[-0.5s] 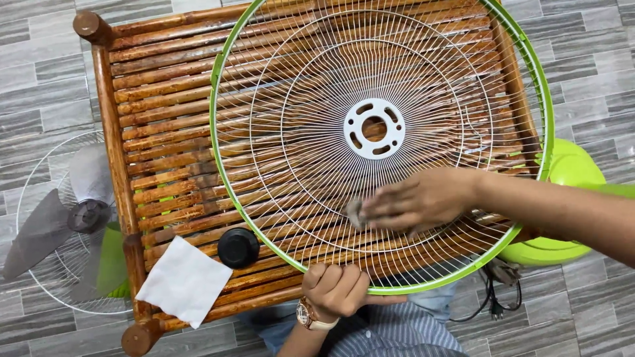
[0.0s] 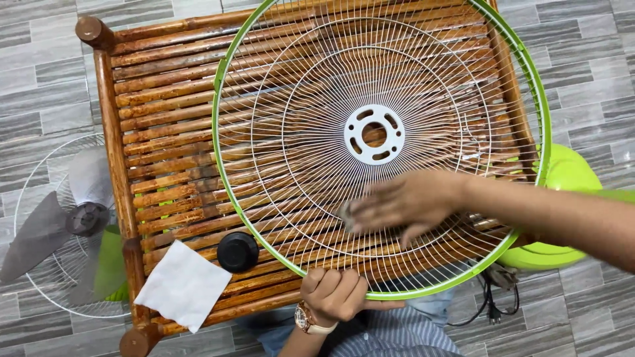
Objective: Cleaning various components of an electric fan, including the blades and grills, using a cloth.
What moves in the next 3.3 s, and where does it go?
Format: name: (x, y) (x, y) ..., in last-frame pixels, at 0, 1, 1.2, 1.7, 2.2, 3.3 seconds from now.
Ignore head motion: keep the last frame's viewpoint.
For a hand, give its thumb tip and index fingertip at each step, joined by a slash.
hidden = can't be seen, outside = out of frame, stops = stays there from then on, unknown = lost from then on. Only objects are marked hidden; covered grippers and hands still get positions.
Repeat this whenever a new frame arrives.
green-rimmed fan grill: (377, 134) (377, 137) (372, 139) (381, 138) (381, 131) (393, 131)
small gray cleaning cloth: (348, 214) (334, 186) (336, 189) (351, 160) (320, 189) (324, 176)
left hand: (403, 302)/(354, 289) (404, 297)/(353, 293) (400, 297)/(347, 291) (408, 296)/(361, 286) (405, 299)/(359, 288) (409, 298)/(363, 280)
right hand: (408, 249)/(357, 225) (388, 245)/(337, 194) (385, 257)/(332, 213) (392, 225)/(349, 174) (373, 246)/(327, 212) (359, 245)/(324, 190)

